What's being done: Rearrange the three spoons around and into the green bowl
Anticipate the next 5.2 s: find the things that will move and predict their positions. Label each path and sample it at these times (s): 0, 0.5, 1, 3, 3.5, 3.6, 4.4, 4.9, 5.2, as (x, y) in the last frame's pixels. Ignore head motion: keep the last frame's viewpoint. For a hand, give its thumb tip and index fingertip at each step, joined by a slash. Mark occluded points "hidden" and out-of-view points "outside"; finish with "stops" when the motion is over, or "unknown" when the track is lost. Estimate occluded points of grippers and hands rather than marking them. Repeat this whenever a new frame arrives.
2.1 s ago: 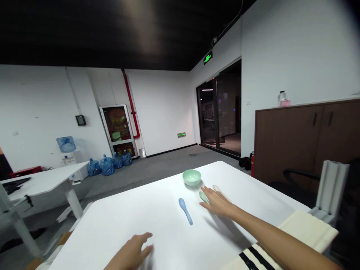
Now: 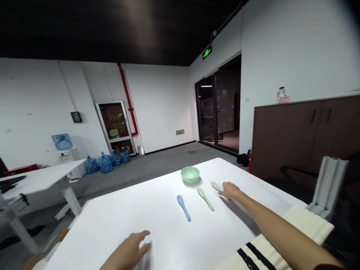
beige plastic spoon: (219, 189) (219, 189) (220, 189) hidden (192, 177) stops

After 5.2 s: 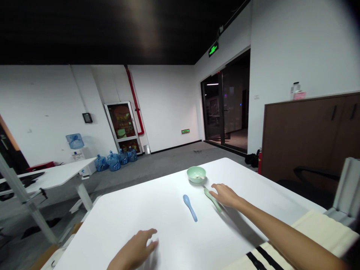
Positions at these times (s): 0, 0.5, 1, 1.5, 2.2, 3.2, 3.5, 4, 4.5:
beige plastic spoon: (200, 178) (200, 178) (200, 178) (198, 176) hidden (192, 199) (193, 201) (194, 205) (195, 206)
right hand: (210, 191)/(211, 188) (207, 192)/(206, 188) (201, 176)/(203, 175) (199, 174)/(202, 173) unknown

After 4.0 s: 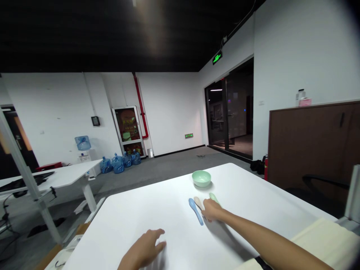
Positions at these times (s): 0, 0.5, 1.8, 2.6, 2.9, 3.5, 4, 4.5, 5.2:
blue plastic spoon: (196, 211) (196, 211) (196, 198) (223, 186) (227, 189) (229, 191) (229, 192) (228, 192) hidden
right hand: (207, 215)/(208, 217) (200, 209)/(204, 210) (199, 201)/(204, 206) (224, 189)/(228, 192) (229, 191)/(231, 194) (233, 193)/(232, 194) (234, 195)/(232, 196) (232, 197)/(231, 197) (216, 179)/(222, 179)

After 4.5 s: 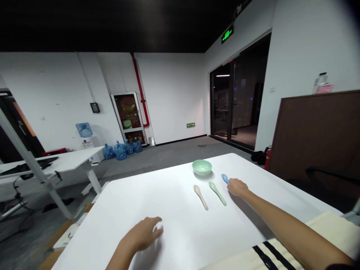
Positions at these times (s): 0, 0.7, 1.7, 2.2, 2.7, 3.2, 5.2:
beige plastic spoon: (201, 197) (201, 197) (201, 197) (201, 197) (200, 195) (200, 193) (203, 170)
right hand: (232, 187)/(231, 187) (218, 170)/(223, 169) (210, 198)/(210, 185) (209, 195)/(210, 190) unknown

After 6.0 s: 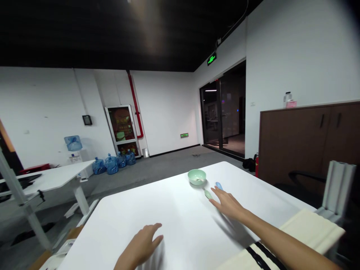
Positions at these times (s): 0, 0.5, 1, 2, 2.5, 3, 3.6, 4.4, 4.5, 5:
green plastic spoon: (210, 197) (210, 197) (210, 197) (210, 197) (210, 197) (213, 197) (191, 201) (192, 207) stops
beige plastic spoon: (201, 180) (202, 181) (203, 187) (205, 201) (205, 201) (206, 204) stops
right hand: (211, 200)/(211, 190) (204, 182)/(206, 181) (197, 180)/(199, 176) (209, 208)/(210, 208) (207, 203)/(210, 202) (214, 202)/(215, 200) (195, 208)/(195, 208) (207, 189)/(210, 190) (217, 190)/(218, 190) (227, 200)/(225, 196)

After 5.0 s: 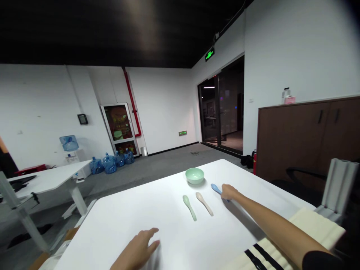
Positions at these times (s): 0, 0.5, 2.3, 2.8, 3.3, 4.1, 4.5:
beige plastic spoon: (204, 203) (204, 203) (203, 201) (196, 174) (196, 178) (198, 180) (198, 180)
right hand: (225, 198)/(224, 194) (225, 198)/(224, 194) (207, 209)/(209, 205) (198, 175)/(201, 177) (195, 178)/(199, 177) (207, 197)/(208, 185) (207, 198)/(207, 187)

